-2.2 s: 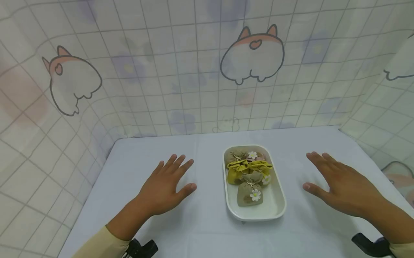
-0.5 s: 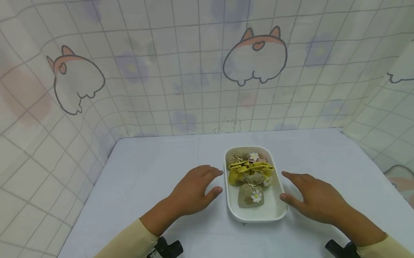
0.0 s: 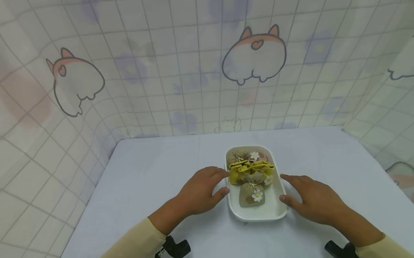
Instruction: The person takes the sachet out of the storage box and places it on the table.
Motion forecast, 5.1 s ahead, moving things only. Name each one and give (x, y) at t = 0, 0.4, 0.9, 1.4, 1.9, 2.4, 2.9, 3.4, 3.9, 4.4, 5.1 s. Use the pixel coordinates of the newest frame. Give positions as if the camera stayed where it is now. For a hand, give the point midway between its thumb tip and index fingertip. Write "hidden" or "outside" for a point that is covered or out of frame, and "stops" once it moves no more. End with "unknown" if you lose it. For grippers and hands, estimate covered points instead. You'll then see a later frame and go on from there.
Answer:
beige sachet with white flower: (252, 193) (252, 193) (252, 193) (252, 193) (252, 193) (252, 193) (254, 195) (252, 196) (249, 187) (242, 179) (225, 169)
left hand: (228, 179) (232, 180) (236, 182) (241, 180) (243, 178) (245, 177) (246, 182) (245, 184) (241, 174) (235, 164) (219, 154)

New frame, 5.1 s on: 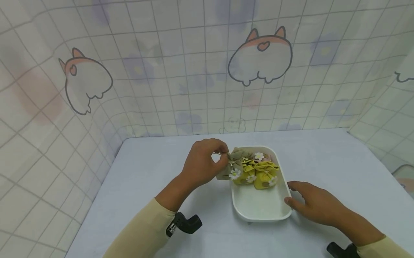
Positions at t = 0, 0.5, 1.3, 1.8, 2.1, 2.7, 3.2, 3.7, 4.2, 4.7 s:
beige sachet with white flower: (230, 168) (214, 162) (196, 159) (187, 159) (181, 160) (173, 162) (168, 165) stops
left hand: (225, 153) (208, 148) (190, 146) (181, 147) (175, 147) (167, 150) (162, 152) (172, 153) (187, 155) (202, 157)

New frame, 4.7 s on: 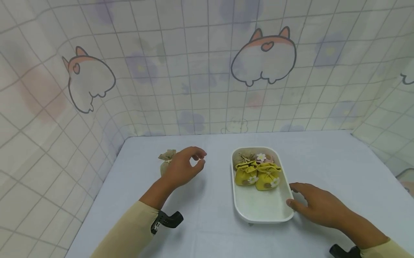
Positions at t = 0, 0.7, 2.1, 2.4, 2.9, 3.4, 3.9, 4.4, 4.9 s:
yellow sachet with white flower: (246, 176) (246, 176) (246, 176) (246, 176) (246, 176) (246, 176) (246, 174) (244, 167) (238, 165)
left hand: (204, 157) (218, 162) (233, 167) (235, 167) (237, 166) (238, 164) (239, 158) (238, 153) (231, 150)

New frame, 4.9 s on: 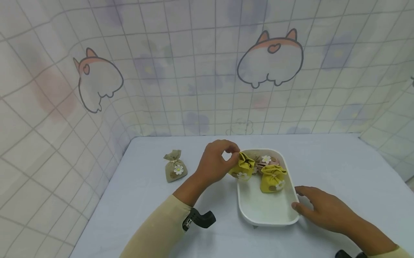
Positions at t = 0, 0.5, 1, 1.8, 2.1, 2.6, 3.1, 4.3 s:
yellow sachet with white flower: (243, 166) (235, 164) (226, 162) (213, 158) (207, 157) (202, 157) (199, 157) (196, 164)
left hand: (237, 151) (229, 149) (221, 147) (208, 145) (203, 144) (197, 144) (194, 144) (206, 148)

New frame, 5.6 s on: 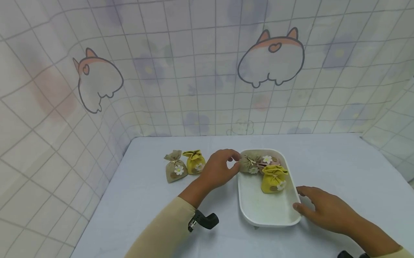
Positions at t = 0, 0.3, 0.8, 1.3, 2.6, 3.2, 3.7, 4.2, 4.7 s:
yellow sachet with white flower: (274, 180) (274, 180) (274, 180) (274, 180) (274, 180) (274, 183) (268, 183) (264, 176) (255, 168)
left hand: (238, 160) (242, 162) (250, 166) (254, 168) (264, 170) (265, 171) (262, 170) (258, 163) (249, 155)

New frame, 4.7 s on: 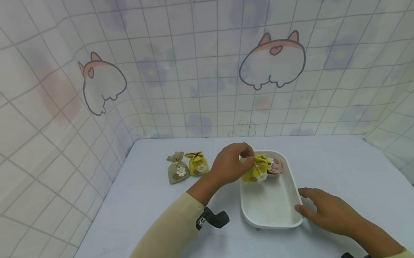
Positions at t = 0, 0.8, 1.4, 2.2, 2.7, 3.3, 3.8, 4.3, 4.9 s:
yellow sachet with white flower: (257, 169) (239, 164) (218, 162) (201, 168) (191, 171) (181, 176) (182, 185) stops
left hand: (250, 157) (232, 152) (212, 151) (194, 157) (184, 159) (175, 163) (172, 162) (188, 162) (202, 160)

